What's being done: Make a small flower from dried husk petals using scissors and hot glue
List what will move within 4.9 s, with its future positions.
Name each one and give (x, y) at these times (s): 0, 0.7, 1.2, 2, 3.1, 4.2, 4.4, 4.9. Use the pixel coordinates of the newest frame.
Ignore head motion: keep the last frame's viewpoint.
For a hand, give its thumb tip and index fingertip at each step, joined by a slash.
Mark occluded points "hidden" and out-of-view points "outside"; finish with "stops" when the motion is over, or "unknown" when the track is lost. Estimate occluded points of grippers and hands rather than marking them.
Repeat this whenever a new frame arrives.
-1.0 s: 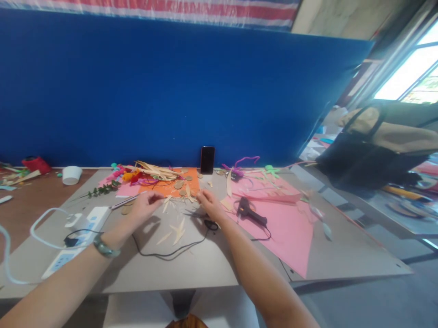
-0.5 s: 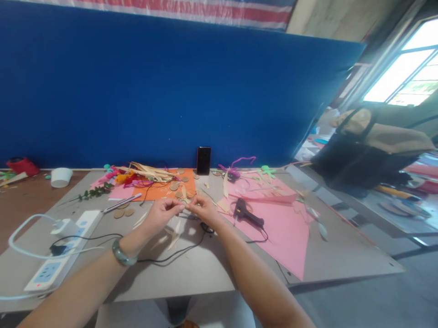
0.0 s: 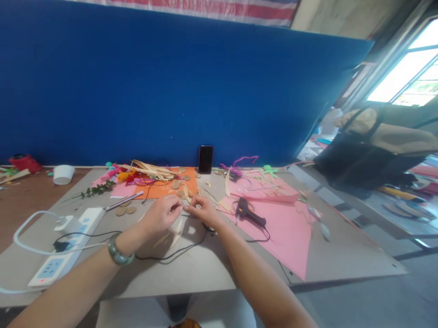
thin wooden stick: hidden hidden hidden (192, 196) (191, 205) (192, 195) (193, 196) (184, 200)
black-handled scissors: (205, 224) (196, 217) (211, 229) stops
left hand: (180, 207)/(180, 212) (151, 191)/(152, 199) (149, 197)/(148, 200) (156, 205)/(160, 202) (169, 214)/(178, 209) (174, 209)/(179, 202) (174, 212)/(173, 215) (171, 227)/(168, 224)
right hand: (183, 208)/(192, 211) (201, 220)/(198, 218) (215, 204)/(212, 203) (202, 206)/(203, 204) (204, 212)/(203, 211) (204, 202)/(203, 203) (207, 203)/(204, 203) (197, 210)/(197, 205)

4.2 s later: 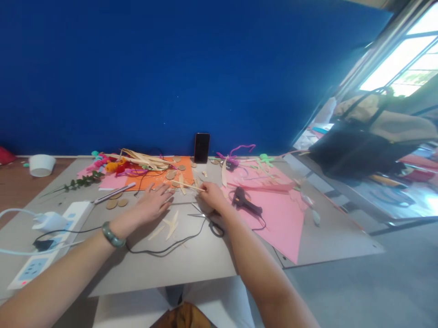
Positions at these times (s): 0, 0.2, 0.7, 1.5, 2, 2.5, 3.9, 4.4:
thin wooden stick: (188, 186) (189, 186) (180, 191) (190, 181) (193, 179) (192, 180) (188, 186) (189, 186)
left hand: (170, 201)/(174, 193) (169, 204)/(168, 207) (167, 219)/(163, 216) (132, 214)/(131, 209) (131, 201)/(133, 199) (150, 192)/(152, 194) (153, 212)/(155, 213) (149, 212)/(150, 215)
right hand: (201, 192)/(199, 193) (203, 193)/(200, 193) (194, 201)/(193, 196) (203, 193)/(195, 181) (205, 192)/(196, 185) (203, 192)/(195, 186) (200, 195)/(192, 190) (201, 194)/(192, 189)

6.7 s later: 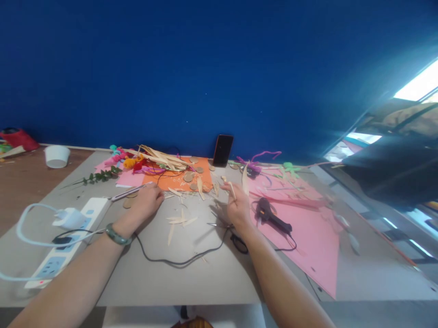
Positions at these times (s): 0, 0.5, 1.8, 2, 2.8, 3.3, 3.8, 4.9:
thin wooden stick: (233, 191) (233, 192) (228, 188) (223, 189) (213, 201) (211, 202) stops
left hand: (163, 196)/(162, 200) (163, 193)/(161, 200) (178, 186)/(177, 187) (192, 177)/(192, 178) (179, 194)/(185, 194) unknown
right hand: (230, 193)/(221, 189) (231, 194)/(221, 189) (232, 191)/(230, 178) (231, 191)/(229, 178) (224, 195)/(221, 181) (226, 195)/(220, 183) (223, 196)/(218, 184) (222, 196)/(216, 184)

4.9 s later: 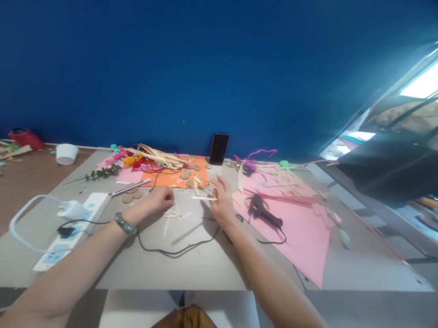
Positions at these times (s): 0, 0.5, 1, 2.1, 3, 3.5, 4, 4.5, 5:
thin wooden stick: (204, 199) (204, 198) (203, 200) (206, 196) (215, 193) (214, 185) (216, 189) (220, 191) (209, 185)
small dried husk petal: hidden hidden hidden hidden (187, 211) (188, 211) (187, 210) (187, 210) (185, 200)
left hand: (172, 203)/(172, 204) (173, 198)/(175, 199) (170, 203)/(169, 210) (167, 203)/(169, 208) (189, 209)/(182, 213) (188, 209)/(182, 216) (185, 208)/(181, 215) (185, 206)/(183, 214) (182, 199)/(187, 200)
right hand: (215, 191)/(210, 180) (215, 191)/(210, 180) (214, 192)/(209, 181) (215, 191)/(211, 180) (193, 206)/(195, 206) (189, 208)/(190, 212) (189, 206)/(189, 211) (190, 206)/(188, 209) (197, 196)/(196, 204)

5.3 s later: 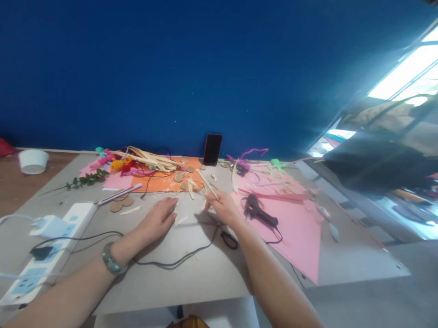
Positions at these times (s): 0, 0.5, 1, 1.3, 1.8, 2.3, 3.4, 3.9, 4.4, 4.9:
thin wooden stick: (207, 184) (192, 201) (190, 200) (175, 217) (169, 218) (178, 210) (190, 199) (191, 208) (177, 196) (184, 202)
small dried husk petal: hidden hidden hidden hidden hidden (173, 219) (162, 210) (167, 213) (173, 206) (180, 212)
left hand: (173, 213)/(179, 201) (175, 224)/(184, 215) (172, 222)/(180, 218) (169, 217)/(176, 216) (165, 210)/(171, 209) (177, 213)/(174, 217) (171, 214)/(167, 213) (174, 206)/(166, 208) (176, 208)/(174, 206) (181, 215)/(179, 217)
right hand: (207, 194)/(206, 206) (207, 206)/(203, 206) (205, 205)/(204, 206) (194, 219)/(189, 220) (183, 222)/(176, 222) (180, 218)/(180, 220) (196, 213)/(193, 212) (212, 218)/(209, 215) (187, 206)/(186, 213) (184, 208)/(184, 213)

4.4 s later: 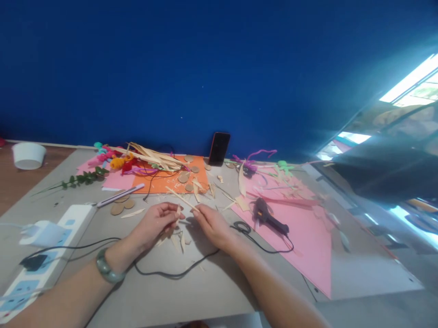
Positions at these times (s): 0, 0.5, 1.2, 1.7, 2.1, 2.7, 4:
thin wooden stick: (183, 200) (192, 208) (201, 196) (169, 205) (171, 211) (174, 210) (197, 193)
small dried husk petal: (179, 211) (188, 218) (187, 218) (186, 219) (185, 222) (187, 222) (182, 228)
left hand: (183, 214)/(179, 210) (189, 223)/(186, 223) (180, 222)/(183, 221) (185, 215)/(181, 222) (186, 220)/(184, 227) stops
right hand: (194, 212)/(193, 218) (192, 214)/(192, 220) (193, 211)/(198, 219) (191, 216)/(189, 219) (186, 219)/(193, 227) (188, 215)/(197, 225) (206, 203)/(215, 217)

